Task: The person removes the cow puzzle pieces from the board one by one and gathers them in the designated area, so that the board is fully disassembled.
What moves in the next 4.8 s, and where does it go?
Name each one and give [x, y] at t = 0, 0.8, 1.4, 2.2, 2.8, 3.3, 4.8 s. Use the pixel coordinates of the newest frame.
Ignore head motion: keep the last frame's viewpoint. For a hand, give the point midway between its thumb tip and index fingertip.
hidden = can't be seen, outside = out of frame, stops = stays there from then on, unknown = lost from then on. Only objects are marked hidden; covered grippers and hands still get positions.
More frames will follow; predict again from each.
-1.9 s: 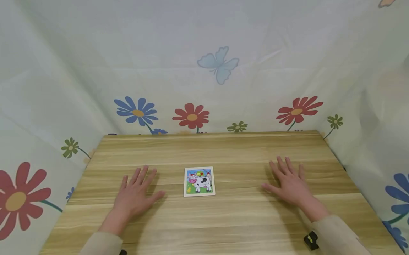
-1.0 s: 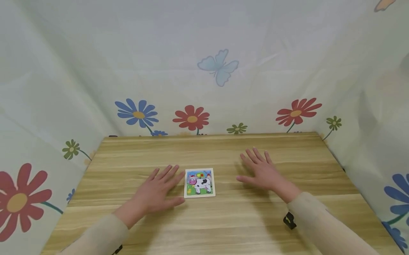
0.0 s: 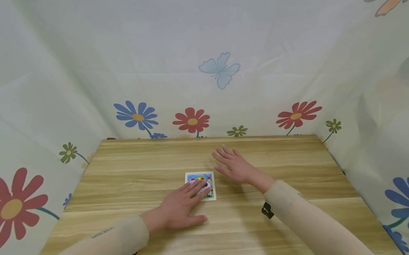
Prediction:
right hand: [210, 159] [198, 167] [195, 171] [189, 174] stops

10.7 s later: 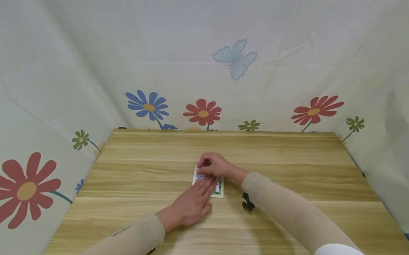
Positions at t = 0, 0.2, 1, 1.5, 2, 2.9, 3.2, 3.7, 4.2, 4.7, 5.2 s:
blue puzzle piece with cow's head: [201, 171] [201, 170] [201, 169] [201, 170] [201, 169] [219, 162] [228, 161] [237, 164] [239, 165] stops
right hand: [195, 168] [195, 167] [196, 165] [195, 166] [195, 164] [214, 156] [222, 155] [231, 157] [232, 159] [232, 160] [222, 158]

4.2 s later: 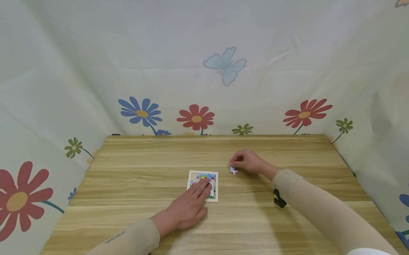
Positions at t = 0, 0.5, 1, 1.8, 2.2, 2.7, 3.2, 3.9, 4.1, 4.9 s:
right hand: [226, 164] [226, 164] [216, 162] [199, 168] [198, 170] [196, 175] stops

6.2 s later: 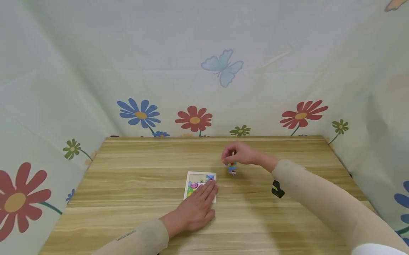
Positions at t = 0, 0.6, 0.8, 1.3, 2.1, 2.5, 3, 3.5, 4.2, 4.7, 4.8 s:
blue puzzle piece with yellow-green detail: [230, 165] [243, 165] [244, 167] [245, 170] stops
right hand: [219, 160] [232, 162] [234, 164] [237, 167] [235, 167] [236, 168] [238, 168] [230, 164] [206, 171] [203, 177] [203, 177]

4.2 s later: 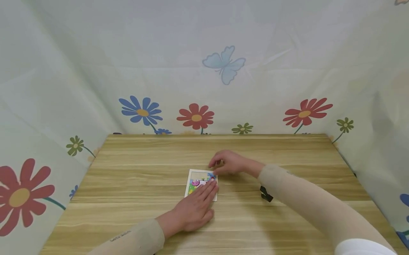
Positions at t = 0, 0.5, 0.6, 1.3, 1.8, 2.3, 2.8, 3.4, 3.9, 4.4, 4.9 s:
blue puzzle piece with cow's tail: [212, 176] [211, 175] [211, 175] [211, 174] [211, 174] [210, 174] [210, 174] [212, 176] [220, 169] [236, 169] [248, 167]
right hand: [207, 169] [204, 174] [204, 175] [205, 176] [205, 176] [203, 175] [203, 173] [206, 170] [214, 164] [228, 161] [241, 160]

